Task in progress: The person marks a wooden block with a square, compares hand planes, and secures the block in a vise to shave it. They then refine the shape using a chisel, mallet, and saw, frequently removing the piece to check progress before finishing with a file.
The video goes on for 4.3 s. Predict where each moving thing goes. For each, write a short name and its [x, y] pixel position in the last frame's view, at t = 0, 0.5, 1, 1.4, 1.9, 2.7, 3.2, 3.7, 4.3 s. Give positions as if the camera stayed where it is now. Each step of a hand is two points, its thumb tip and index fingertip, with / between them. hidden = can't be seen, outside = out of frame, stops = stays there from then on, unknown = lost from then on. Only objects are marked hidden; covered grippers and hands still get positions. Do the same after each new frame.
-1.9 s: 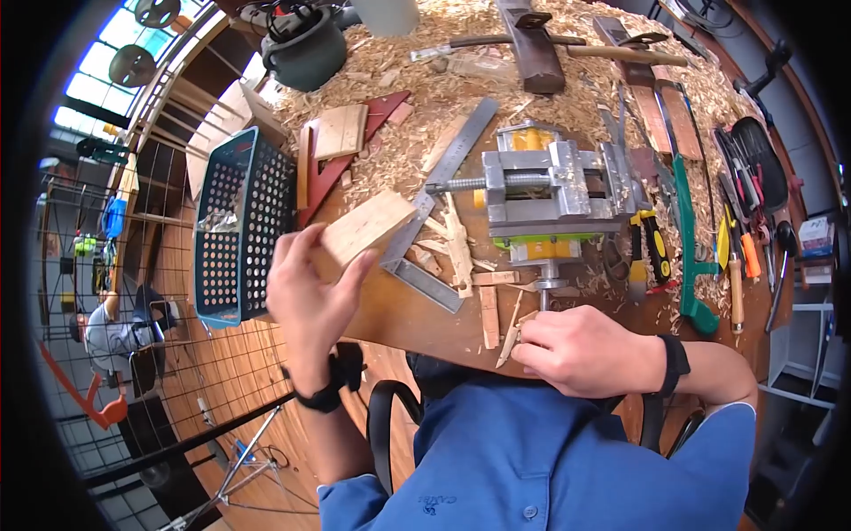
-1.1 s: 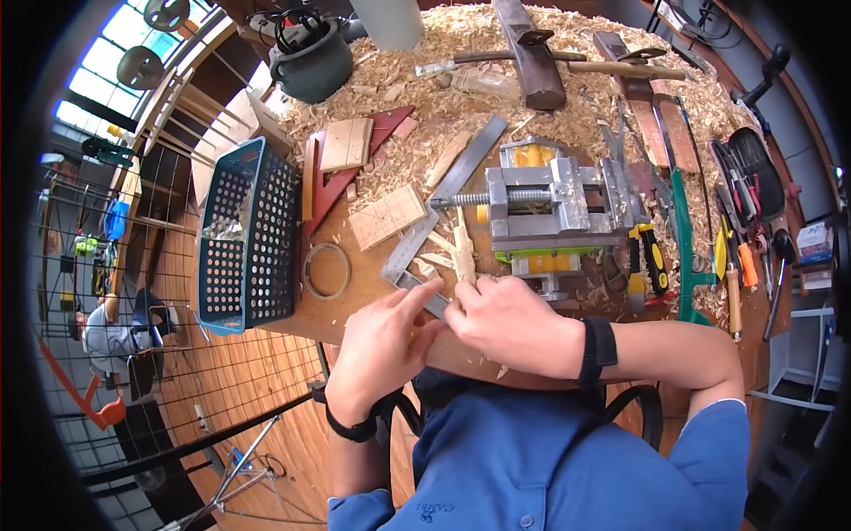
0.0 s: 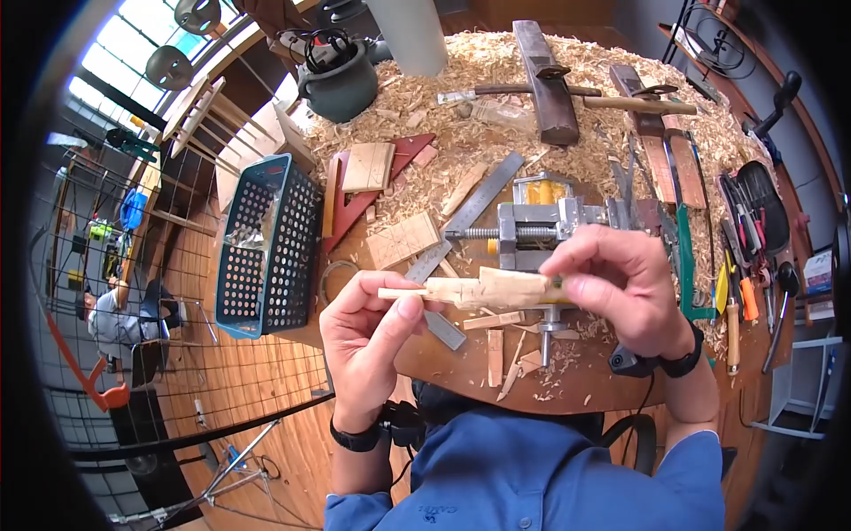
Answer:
carved wooden figure body: [481, 289] [492, 278] [495, 273] [492, 268] [483, 269] [378, 234] [364, 227] [382, 210] [379, 217]
slim carved wooden limb with peg: [479, 305] [479, 305] [479, 305] [479, 305] [479, 305] [434, 285] [515, 261] [526, 280] [524, 315]
left hand: [410, 299]/[412, 286] [408, 299]/[425, 288] [402, 299]/[415, 293] [407, 302]/[402, 278] [382, 294]/[379, 274] [325, 286]/[328, 276] [337, 254]/[329, 251] [387, 267]/[381, 223] [385, 285]/[376, 230]
right hand: [569, 284]/[550, 275] [574, 254]/[552, 244] [577, 257]/[562, 242] [573, 269]/[569, 265] [562, 287]/[560, 277] [466, 307]/[462, 293] [512, 278]/[500, 272] [523, 303]/[512, 288] [519, 342]/[514, 329]

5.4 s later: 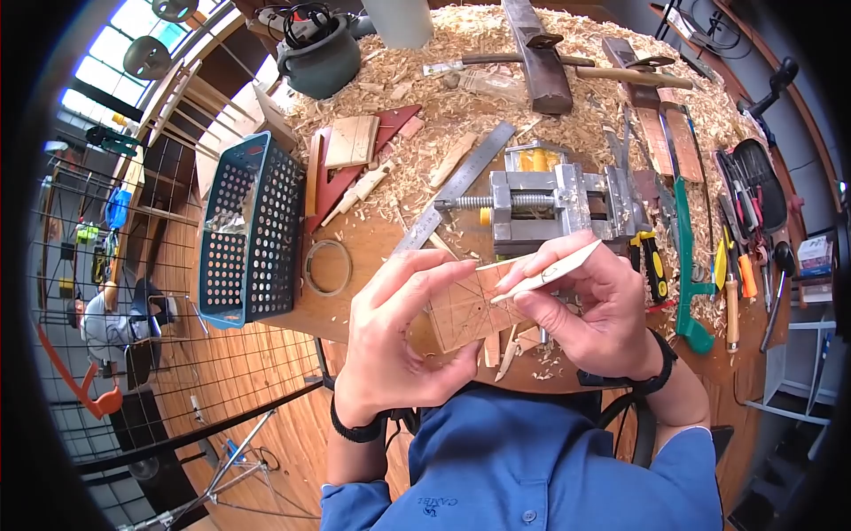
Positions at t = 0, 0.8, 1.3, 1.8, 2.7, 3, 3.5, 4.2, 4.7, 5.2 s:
rectangular wooden block with pencil marks: [475, 305] [484, 303] [487, 307] [491, 310] [501, 320] [504, 320] [501, 323] [481, 295] [426, 307] [360, 303]
slim carved wooden limb with peg: [551, 271] [549, 270] [541, 259] [541, 254] [526, 256] [527, 254] [528, 256] [596, 259] [561, 293] [477, 288]
left hand: [467, 339]/[471, 266] [475, 338]/[469, 264] [487, 340]/[468, 272] [490, 345]/[473, 273] [492, 355]/[477, 280] [495, 353]/[481, 281] [495, 356]/[480, 284] [461, 340]/[445, 276] [398, 353]/[370, 266] [342, 339]/[300, 254]
right hand: [522, 297]/[524, 276] [528, 291]/[527, 273] [526, 289]/[514, 265] [529, 287]/[516, 265] [525, 296]/[510, 270] [525, 297]/[511, 271] [525, 298]/[512, 274] [594, 291]/[581, 271] [565, 316]/[567, 296] [523, 318]/[520, 308]

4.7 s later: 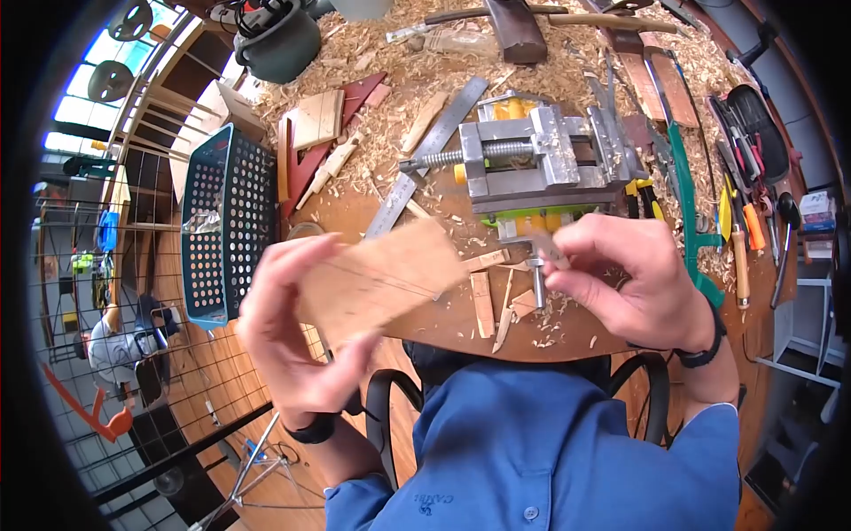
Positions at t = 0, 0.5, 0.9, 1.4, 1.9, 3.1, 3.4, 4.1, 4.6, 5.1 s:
rectangular wooden block with pencil marks: [379, 280] [318, 281] [327, 279] [327, 280] [333, 215] [343, 210] stops
slim carved wooden limb with peg: [549, 250] [459, 253] [443, 240] stops
slim carved wooden limb with peg: [504, 319] [504, 319] [504, 288] [508, 287] hidden [606, 264] [589, 239] [586, 224] [579, 207] [571, 215]
small short wooden bar: [483, 304] [483, 304] [483, 304] [475, 304] [476, 282] [468, 280] [470, 288] [473, 290] [477, 294] [477, 297]
left hand: [369, 335]/[329, 241] [304, 325]/[262, 241] [310, 321]/[275, 240] [310, 321]/[276, 241] [335, 233]/[306, 206] [467, 306]/[470, 252] [478, 312]/[490, 257] [477, 310]/[490, 256] [484, 316]/[499, 261] [486, 318]/[500, 266]
right hand: [556, 276]/[556, 252] [512, 282]/[508, 272] [515, 339]/[515, 328] [504, 343]/[507, 334] [487, 326]/[491, 316] [603, 261]/[531, 254] [630, 208]/[551, 236] [612, 216]/[544, 227] [553, 228]/[531, 227] [552, 228]/[532, 222]

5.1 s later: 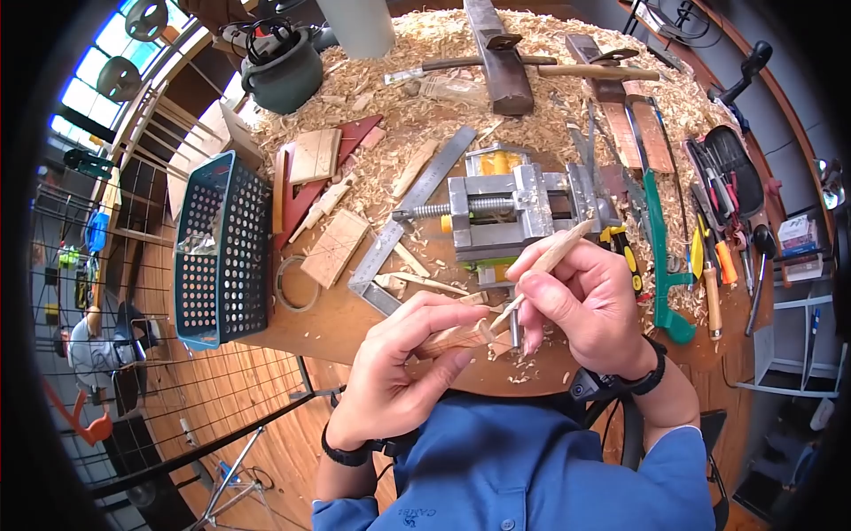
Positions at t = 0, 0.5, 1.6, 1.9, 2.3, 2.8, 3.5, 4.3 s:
slim carved wooden limb with peg: [543, 269] [542, 265] [488, 305] stops
red-handled pliers: [715, 187] [715, 187] [715, 187] [717, 181] [721, 172] [713, 166] [714, 183] [705, 187]
left hand: [466, 355]/[480, 310] [452, 345]/[459, 318] [377, 327]/[374, 331] [366, 298]/[375, 293] [372, 293]/[381, 279] [385, 292]/[388, 288] [369, 294]/[376, 286] [373, 294]/[375, 284]
right hand: [526, 279]/[509, 273] [503, 302]/[486, 293] [569, 333]/[563, 308] [730, 200]/[732, 194] [743, 184]/[742, 183] [720, 188]/[720, 187] [731, 177]/[734, 182] [720, 189]/[722, 184]

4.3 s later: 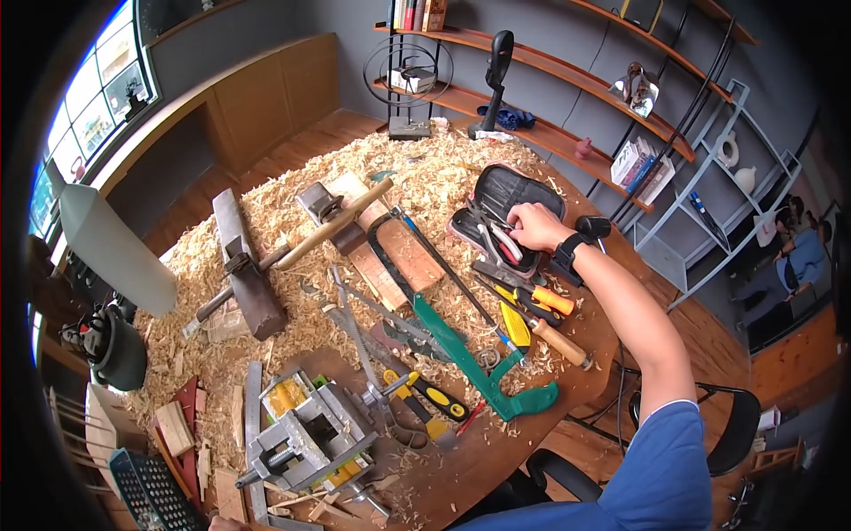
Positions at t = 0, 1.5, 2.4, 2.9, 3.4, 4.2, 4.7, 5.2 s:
red-handled pliers: [500, 235] [494, 206] [512, 212] stops
right hand: [511, 233]/[512, 224] [505, 220]/[509, 217] [497, 245]/[516, 241] [503, 239]/[517, 240] [524, 239]/[527, 230] [524, 239]/[529, 235] [533, 232]/[541, 245] [561, 195]/[550, 185]

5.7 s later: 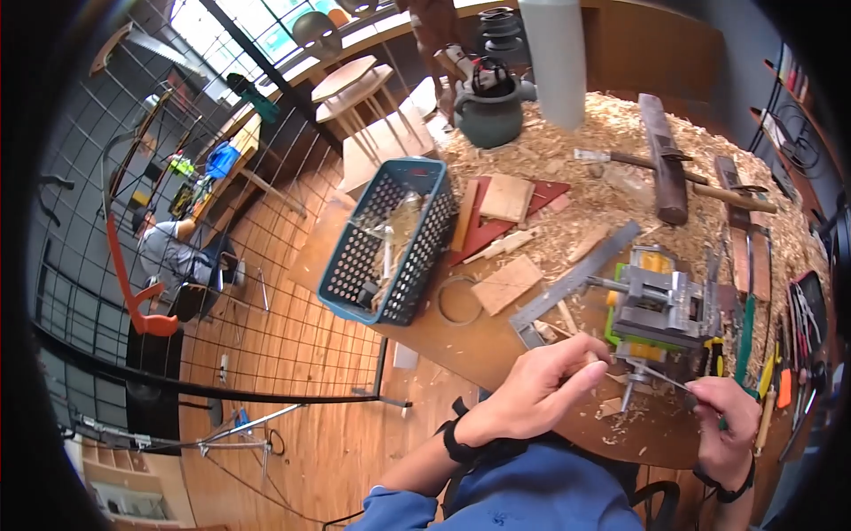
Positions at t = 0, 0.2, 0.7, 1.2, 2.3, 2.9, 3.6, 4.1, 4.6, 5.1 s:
small short wooden bar: [594, 358] [594, 369] hidden hidden hidden hidden hidden hidden hidden [513, 311]
thin metal hand tool with dark handle: [675, 384] [666, 386] [643, 362] hidden hidden hidden hidden hidden hidden [580, 330]
long pale green stick: hidden hidden [413, 246] [413, 246] [413, 246] [393, 256] [382, 245] [362, 222] [367, 240] [373, 243]
white pen-shaped tool: hidden hidden [403, 283] [403, 283] [403, 283] [403, 283] [403, 283] [375, 273] stops
left hand: [599, 368]/[603, 361] [608, 375]/[612, 358] [592, 366]/[585, 354] [564, 380]/[555, 367] [558, 364]/[555, 360] [554, 367]/[557, 360] [559, 367]/[560, 366] [559, 368]/[561, 365] [557, 371]/[562, 365] [524, 344]/[519, 339]
right hand: [697, 403]/[698, 390] [700, 400]/[700, 387] [694, 368]/[689, 359] [430, 259]/[408, 243] [405, 219]/[410, 217] [405, 205]/[402, 207] [397, 197]/[393, 201] [385, 172]/[374, 184] [388, 189]/[387, 198] [618, 358]/[605, 302]

